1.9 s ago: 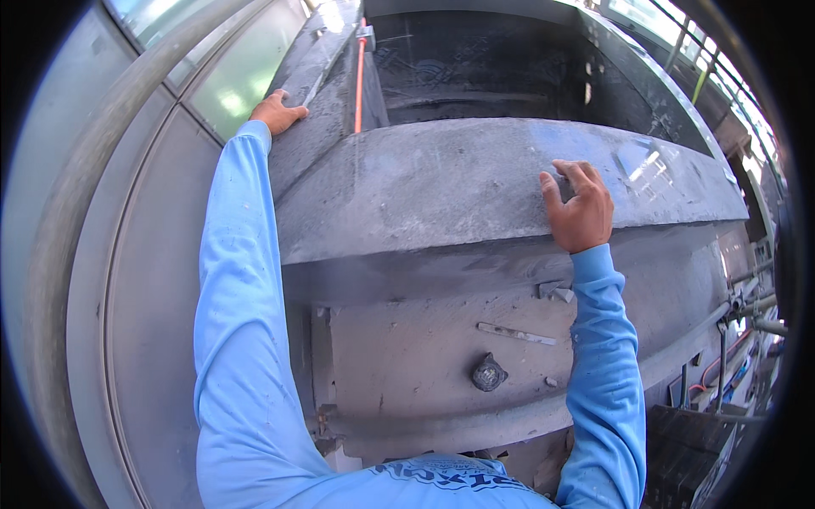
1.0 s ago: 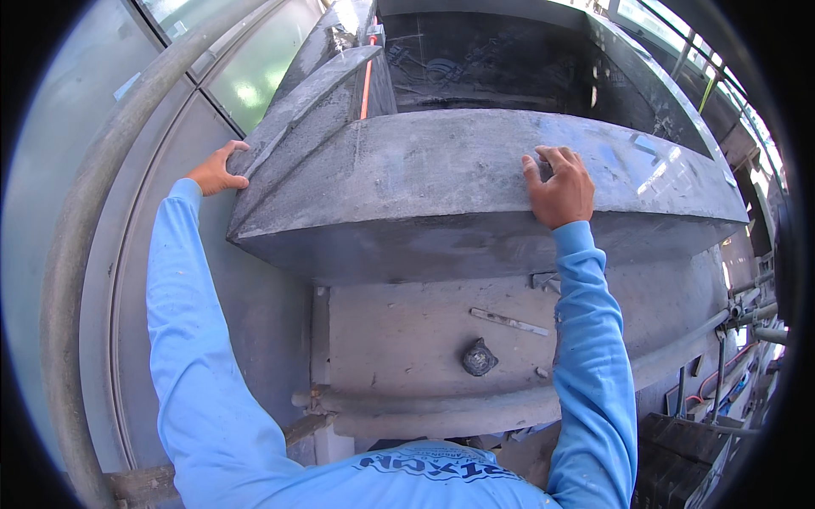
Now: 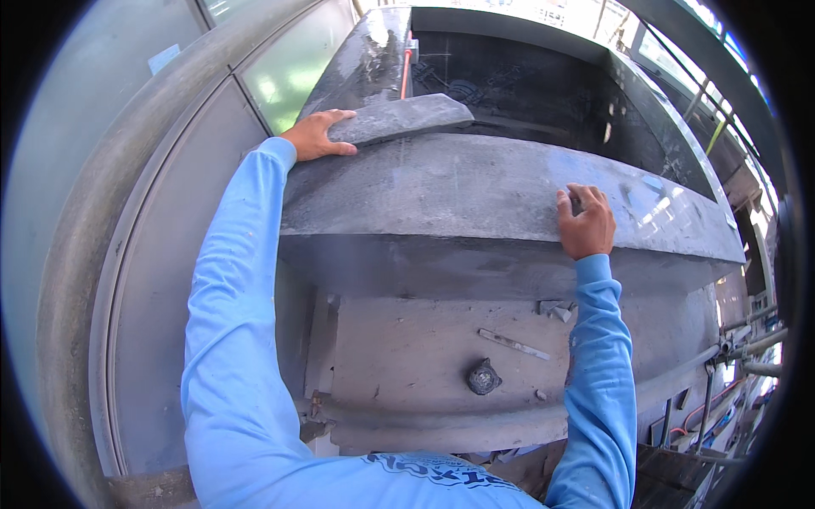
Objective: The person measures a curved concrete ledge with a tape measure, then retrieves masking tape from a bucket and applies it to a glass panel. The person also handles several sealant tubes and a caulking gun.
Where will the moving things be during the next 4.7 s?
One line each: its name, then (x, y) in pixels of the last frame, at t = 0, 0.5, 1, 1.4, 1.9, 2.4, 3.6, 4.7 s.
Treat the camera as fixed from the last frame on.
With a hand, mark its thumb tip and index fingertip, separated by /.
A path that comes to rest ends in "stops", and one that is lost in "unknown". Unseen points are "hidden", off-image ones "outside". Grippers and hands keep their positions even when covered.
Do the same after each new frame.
long gray stone strip: (376, 123) (349, 139) (313, 148) (309, 150) (307, 148) (296, 149) (308, 151) (308, 151)
black tape measure with green blade: (483, 377) (483, 377) (483, 377) (483, 377) (483, 377) (483, 377) (483, 377) (466, 414)
left hand: (353, 153)/(354, 113) (303, 172)/(322, 130) (442, 176)/(424, 119) (438, 183)/(421, 126) (423, 176)/(414, 121) (409, 175)/(401, 123) (480, 385)/(477, 338) (462, 407)/(462, 397)
right hand: (564, 194)/(572, 188) (567, 195)/(574, 188) (569, 188)/(576, 180) (570, 188)/(575, 180) (572, 191)/(577, 184) (571, 190)/(577, 185) (570, 205)/(594, 179) (458, 445)/(452, 384)

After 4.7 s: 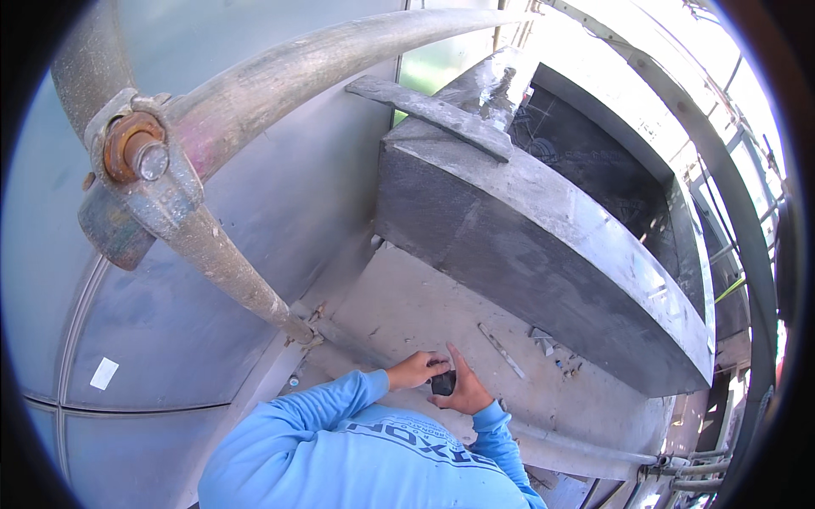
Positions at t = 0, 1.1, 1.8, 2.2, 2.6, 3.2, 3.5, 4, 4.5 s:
black tape measure with green blade: (443, 383) (585, 453) (516, 341) (514, 331) (521, 326) (505, 324) (501, 328) (493, 329) (491, 330)
left hand: (448, 369)/(448, 366) (320, 96)/(315, 99) (340, 101)/(341, 103) (342, 98)/(338, 99) (338, 92)/(334, 94) (335, 91)/(337, 88) (334, 96)/(338, 92) (327, 91)/(333, 91) (327, 90)/(334, 91)
right hand: (430, 401)/(450, 346) (587, 454)/(594, 447) (534, 317)/(537, 308) (534, 311)/(535, 304) (545, 310)/(543, 307) (526, 302)/(524, 297) (523, 304)/(520, 299) (514, 304)/(512, 301) (511, 307)/(508, 306)

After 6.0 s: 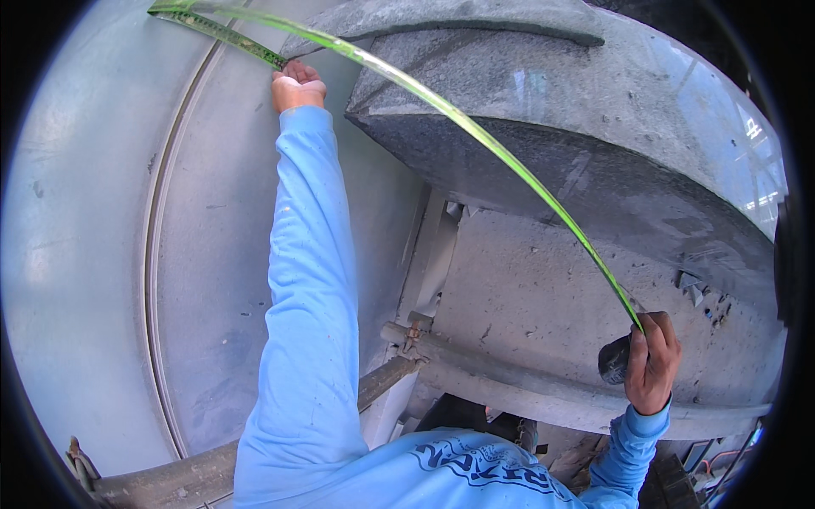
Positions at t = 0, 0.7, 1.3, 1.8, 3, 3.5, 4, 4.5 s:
black tape measure with green blade: (618, 360) (664, 418) (594, 452) (538, 435) (566, 481) (545, 482) (551, 469) (541, 486)
left hand: (272, 78)/(282, 68) (257, 111)/(267, 111) (589, 427)/(587, 394) (491, 401)/(510, 377) (552, 483)/(564, 489) (527, 490)/(545, 489) (540, 481)/(564, 472) (529, 487)/(551, 483)
right hand: (639, 333)/(639, 321) (665, 385)/(673, 375) (591, 436)/(618, 379) (535, 417)/(518, 378) (405, 466)/(384, 460) outside outside outside

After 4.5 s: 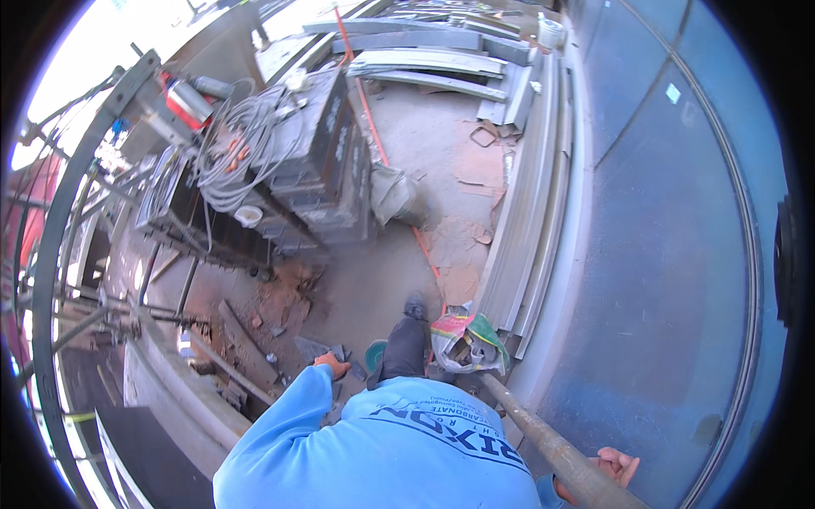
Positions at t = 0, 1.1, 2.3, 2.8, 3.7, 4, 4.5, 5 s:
black tape measure with green blade: (339, 359) hidden (383, 161) (336, 93) (320, 125) (284, 110) (266, 88) (264, 58)
left hand: (350, 366)/(331, 356) (383, 223)/(373, 214) (387, 153)/(369, 160) (343, 89)/(331, 95) (327, 118)/(323, 129) (290, 105)/(283, 114) (270, 84)/(263, 91) (266, 56)/(261, 61)
right hand: (600, 473)/(631, 459) (499, 282)/(514, 292) (476, 115)/(484, 120) (452, 72)/(456, 77) outside outside outside outside

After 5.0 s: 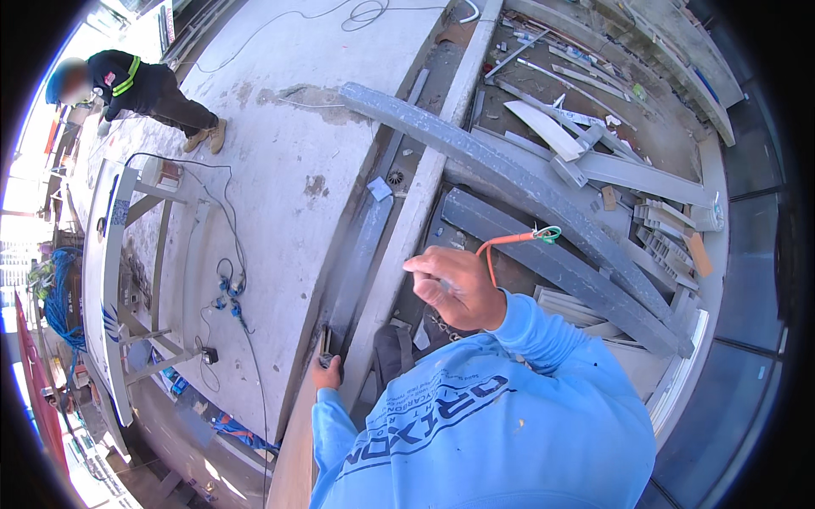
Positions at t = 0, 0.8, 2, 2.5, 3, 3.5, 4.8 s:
black tape measure with green blade: (326, 346) (221, 252) (247, 71) outside outside outside (577, 39)
left hand: (337, 358)/(324, 359) (226, 240)/(221, 246) (257, 70)/(251, 74) outside outside outside (580, 43)/(574, 40)
right hand: (417, 292)/(409, 268) (198, 108)/(204, 96) outside outside outside unknown

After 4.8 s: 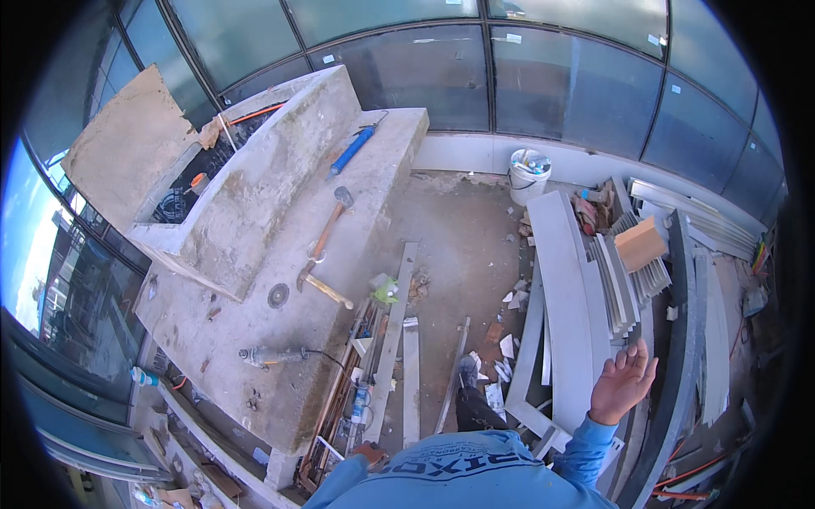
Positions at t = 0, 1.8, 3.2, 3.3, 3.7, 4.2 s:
black tape measure with green blade: (373, 449) (437, 120) (415, 142) (414, 144) (393, 169) (397, 170)
left hand: (387, 451)/(373, 451) (427, 115)/(432, 120) (421, 136)/(410, 146) (420, 138)/(409, 148) (405, 161)/(392, 165) (407, 167)/(390, 169)
right hand: (655, 360)/(642, 339) (448, 83)/(443, 78) (391, 97)/(383, 99) (389, 97)/(380, 98) (401, 104)/(390, 109) (398, 109)/(386, 112)

